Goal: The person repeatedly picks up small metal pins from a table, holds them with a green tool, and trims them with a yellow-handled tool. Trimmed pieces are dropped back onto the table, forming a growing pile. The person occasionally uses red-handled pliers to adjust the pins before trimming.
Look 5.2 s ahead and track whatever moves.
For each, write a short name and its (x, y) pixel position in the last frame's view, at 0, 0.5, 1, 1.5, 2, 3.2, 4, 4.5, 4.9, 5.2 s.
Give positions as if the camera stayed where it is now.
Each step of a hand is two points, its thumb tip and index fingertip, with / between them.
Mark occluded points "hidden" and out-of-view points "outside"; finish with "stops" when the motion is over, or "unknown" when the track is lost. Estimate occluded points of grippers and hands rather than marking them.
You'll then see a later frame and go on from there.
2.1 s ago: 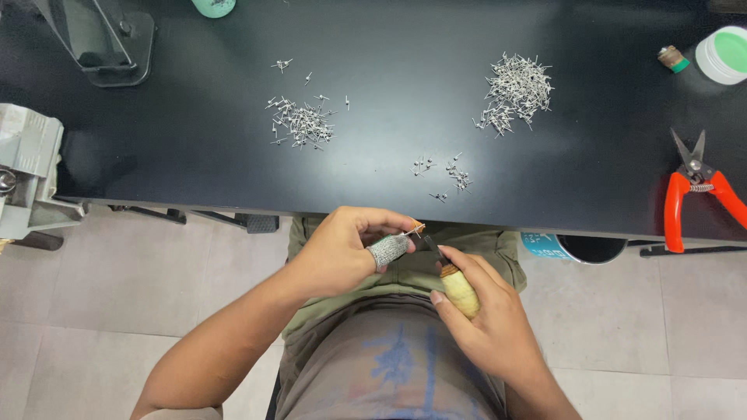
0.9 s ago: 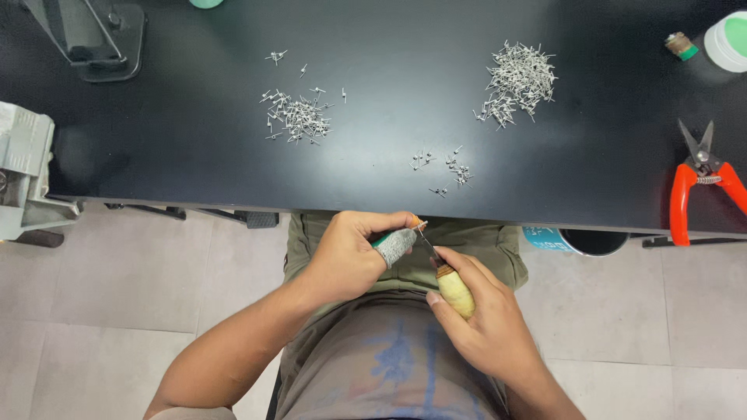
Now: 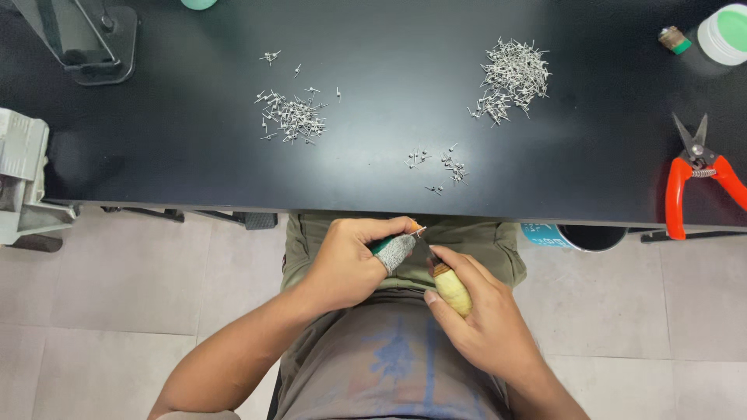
yellow-handled cutting tool: (448, 286) (457, 282) (455, 283) (450, 282) (468, 274) (453, 315) (544, 161) (589, 141) stops
red-handled pliers: (700, 169) (700, 169) (700, 169) (700, 169) (700, 169) (700, 169) (700, 169) outside (517, 285) (502, 278)
green holding tool: (382, 245) (383, 249) hidden hidden hidden hidden hidden (454, 256) (470, 258) (471, 258)
small metal pin: (419, 231) (414, 226) (420, 231) (417, 224) hidden (376, 341) hidden hidden hidden (494, 211)
left hand: (406, 245)/(422, 233) (400, 243)/(409, 225) (379, 258)/(412, 239) (410, 229)/(413, 229) (393, 312)/(396, 291) (365, 334)/(354, 344) (414, 293)/(418, 278) (479, 222)/(487, 224) (490, 205)/(485, 215) (495, 215)/(489, 220)
right hand: (431, 294)/(432, 252) (437, 292)/(437, 247) (436, 294)/(435, 249) (434, 286)/(434, 243) (467, 295)/(448, 268) (444, 325)/(428, 306) (525, 182)/(541, 134) (712, 185)/outside (491, 303)/(524, 232) (479, 291)/(509, 226)

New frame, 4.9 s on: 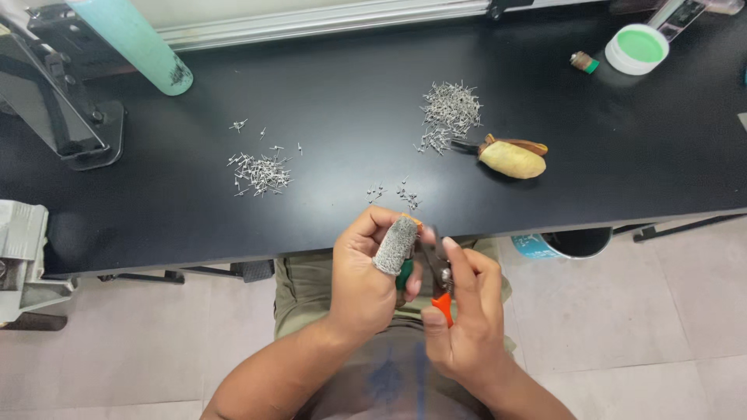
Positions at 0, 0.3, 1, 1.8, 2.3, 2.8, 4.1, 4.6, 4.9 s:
yellow-handled cutting tool: (508, 157) (508, 157) (508, 157) (508, 157) (508, 157) (486, 161) (447, 155) (448, 225) (445, 232)
red-handled pliers: (441, 292) (430, 287) (428, 281) (428, 283) (583, 185) (595, 175) stops
left hand: (412, 225)/(413, 235) (419, 234)/(416, 239) (408, 225)/(409, 237) (412, 230)/(411, 240) (384, 224)/(374, 227) (224, 178)/(220, 174) (357, 224)/(368, 211) (367, 246)/(383, 236) (358, 248)/(382, 235)
right hand: (431, 312)/(455, 244) (421, 303)/(442, 242) (424, 300)/(437, 245) (422, 303)/(439, 249) (568, 203)/(602, 160) (483, 177)/(490, 148) (413, 162)/(430, 138) (411, 227)/(432, 207) (411, 228)/(431, 213)

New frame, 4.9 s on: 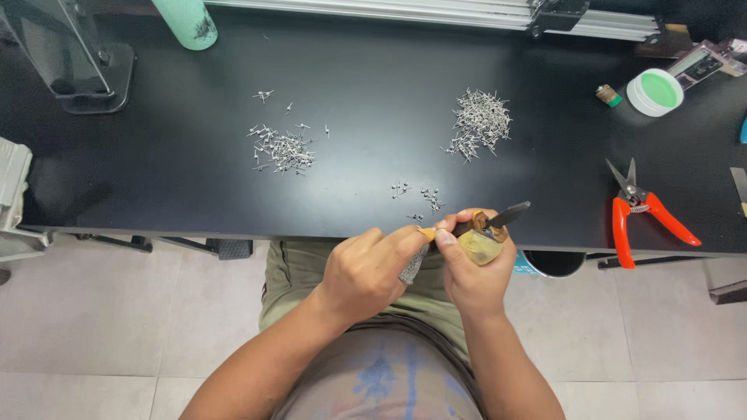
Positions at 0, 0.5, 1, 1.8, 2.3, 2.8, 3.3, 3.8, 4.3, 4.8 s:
yellow-handled cutting tool: (482, 240) (440, 285) (430, 293) (430, 295) (427, 295) (430, 297) (436, 299) stops
small metal pin: (434, 234) (401, 233) (404, 241) (404, 241) (401, 242) (405, 241) (403, 242) (406, 252) (406, 248) (400, 244)
left hand: (397, 244)/(426, 235) (400, 247)/(410, 229) (400, 256)/(411, 236) (393, 256)/(406, 241) (381, 259)/(398, 254) (369, 263)/(401, 238) (383, 260)/(404, 244) (391, 267)/(410, 257) (390, 264)/(406, 247) (385, 263)/(405, 250)
right hand: (440, 231)/(460, 219) (422, 290)/(431, 243) (411, 298)/(413, 255) (412, 299)/(416, 258) (411, 300)/(414, 258) (413, 300)/(417, 257) (417, 307)/(419, 265) stops

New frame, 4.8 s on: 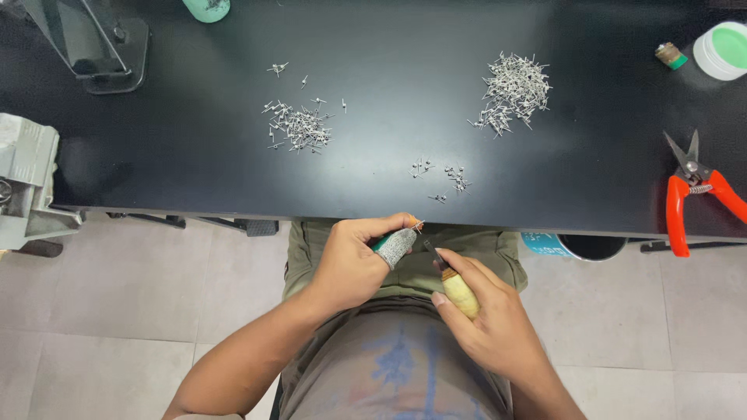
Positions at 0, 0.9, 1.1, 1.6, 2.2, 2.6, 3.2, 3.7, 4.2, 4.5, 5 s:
yellow-handled cutting tool: (456, 289) (461, 280) (459, 282) (451, 284) (485, 302) (473, 320) (521, 279) (537, 183) (472, 154) (540, 160) (516, 241)
green holding tool: (381, 243) (391, 247) (393, 248) hidden hidden hidden hidden hidden (300, 147) (319, 168) (350, 204)
small metal pin: (419, 225) (429, 225) (421, 230) (417, 257) (412, 299) (406, 340) (403, 327) hidden hidden hidden hidden
small metal pin: hidden hidden hidden hidden hidden hidden hidden hidden hidden (473, 182) (461, 246)
left hand: (402, 246)/(423, 232) (385, 251)/(419, 234) (400, 247)/(416, 225) (413, 240)/(414, 230) (396, 336)/(410, 317) (392, 339)/(392, 338) (392, 324)/(388, 325) (327, 148)/(320, 130) (322, 139)/(321, 108) (407, 218)/(422, 199) (429, 250)/(457, 246)
right hand: (437, 296)/(438, 253) (441, 288)/(441, 242) (439, 288)/(438, 244) (440, 284)/(439, 243) (474, 314)/(457, 299) (463, 323)/(440, 314) (494, 299)/(475, 276) (495, 194)/(529, 142) (463, 169)/(462, 144) (484, 168)/(513, 138) (465, 246)/(489, 222)

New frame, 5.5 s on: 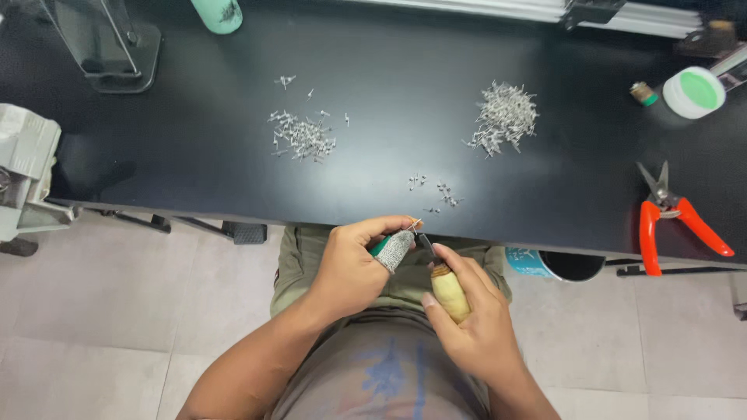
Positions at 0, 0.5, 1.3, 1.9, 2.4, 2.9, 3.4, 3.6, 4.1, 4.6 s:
left hand: (407, 245)/(419, 225) (410, 251)/(419, 233) (396, 247)/(409, 227) (397, 248)/(415, 242) (396, 245)/(413, 230) (401, 251)/(416, 243) (396, 247)/(406, 230) (373, 266)/(408, 241) (400, 253)/(411, 242) (386, 248)/(413, 236)

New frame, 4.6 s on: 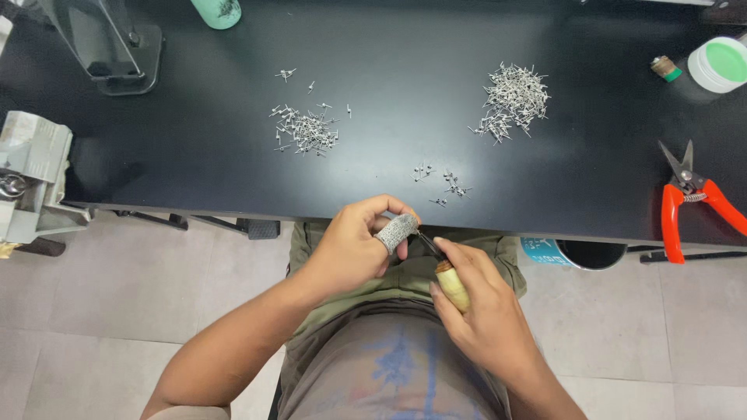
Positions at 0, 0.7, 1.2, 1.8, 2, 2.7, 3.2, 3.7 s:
green holding tool: hidden (373, 240) (376, 242) (381, 244) (382, 247) (393, 254) (401, 259) hidden
left hand: (387, 240)/(415, 227) (401, 245)/(417, 230) (389, 246)/(414, 228) (410, 246)/(421, 239) (412, 250)/(424, 243) (384, 258)/(417, 241) (416, 234)/(417, 235) (410, 241)/(414, 231)
right hand: (436, 288)/(438, 241) (426, 293)/(429, 250) (426, 294)/(431, 251) (430, 295)/(432, 253) (429, 296)/(430, 254) (437, 298)/(436, 251) (435, 289)/(433, 247) (449, 278)/(448, 238)

